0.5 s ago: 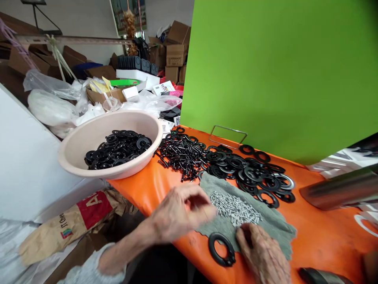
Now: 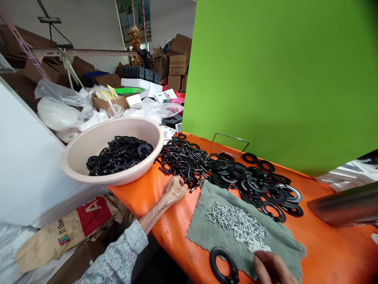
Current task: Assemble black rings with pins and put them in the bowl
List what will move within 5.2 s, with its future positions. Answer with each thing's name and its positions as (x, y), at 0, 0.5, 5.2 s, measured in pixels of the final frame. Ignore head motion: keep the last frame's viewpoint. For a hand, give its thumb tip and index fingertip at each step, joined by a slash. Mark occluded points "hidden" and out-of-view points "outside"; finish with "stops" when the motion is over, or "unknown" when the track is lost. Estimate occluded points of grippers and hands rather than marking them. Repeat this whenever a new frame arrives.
black plastic ring: (224, 265) (224, 265) (218, 256)

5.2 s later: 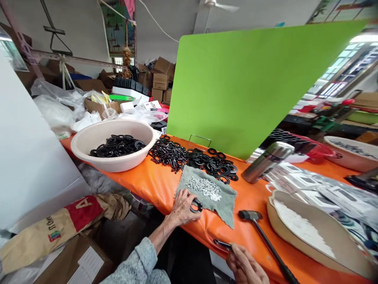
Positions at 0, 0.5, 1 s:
black plastic pin: hidden (218, 218) (203, 197)
left hand: (199, 213)/(198, 200) (199, 215)/(199, 201) (182, 199)/(185, 195)

